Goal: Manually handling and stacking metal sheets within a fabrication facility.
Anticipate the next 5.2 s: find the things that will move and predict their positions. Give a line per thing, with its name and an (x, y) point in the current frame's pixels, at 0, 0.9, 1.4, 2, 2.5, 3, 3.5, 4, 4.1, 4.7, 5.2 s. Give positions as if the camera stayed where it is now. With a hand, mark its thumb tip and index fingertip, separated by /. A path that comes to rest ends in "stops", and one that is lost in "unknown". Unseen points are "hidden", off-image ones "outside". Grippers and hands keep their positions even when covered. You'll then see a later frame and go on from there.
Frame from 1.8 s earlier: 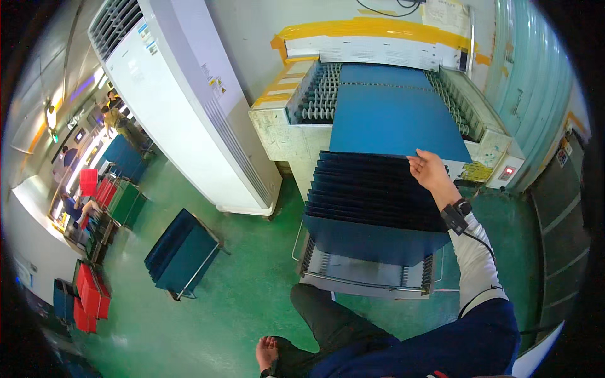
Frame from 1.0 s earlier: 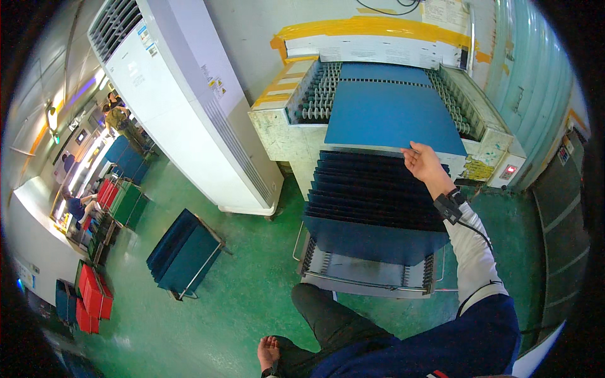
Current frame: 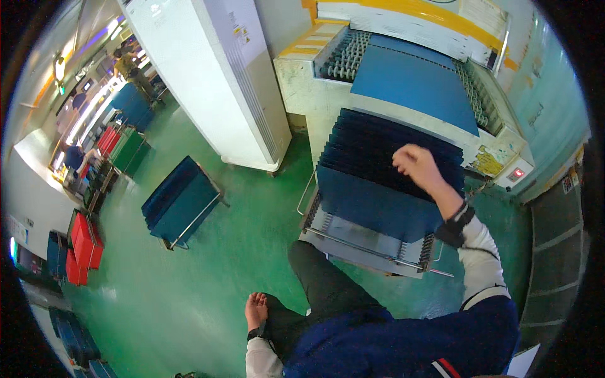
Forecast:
blue metal sheet: (376, 205) (376, 205) (371, 201) (368, 201) (366, 204) stops
right hand: (398, 156)/(398, 158) (384, 210)/(380, 196) (387, 192)/(386, 177) (385, 193)/(389, 176) stops

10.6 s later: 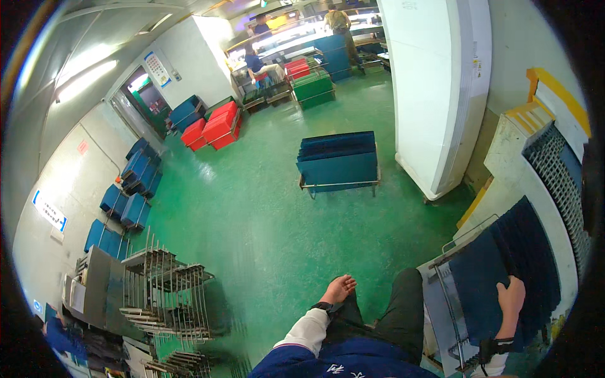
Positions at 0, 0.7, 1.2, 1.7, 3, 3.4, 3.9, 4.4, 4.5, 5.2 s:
blue metal sheet: (477, 283) (473, 291) (471, 296) (523, 272) hidden (579, 210) (578, 213) (572, 201) stops
right hand: (502, 287)/(513, 278) (505, 285)/(516, 274) (519, 282)/(530, 266) unknown

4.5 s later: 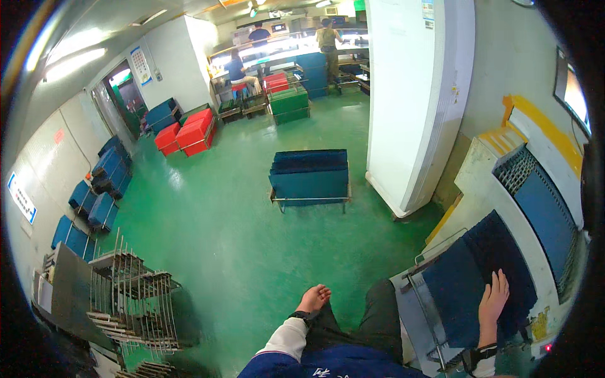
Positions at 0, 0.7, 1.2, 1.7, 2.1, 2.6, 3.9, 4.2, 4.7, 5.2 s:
right hand: (492, 288)/(498, 274) (488, 296)/(494, 290) stops

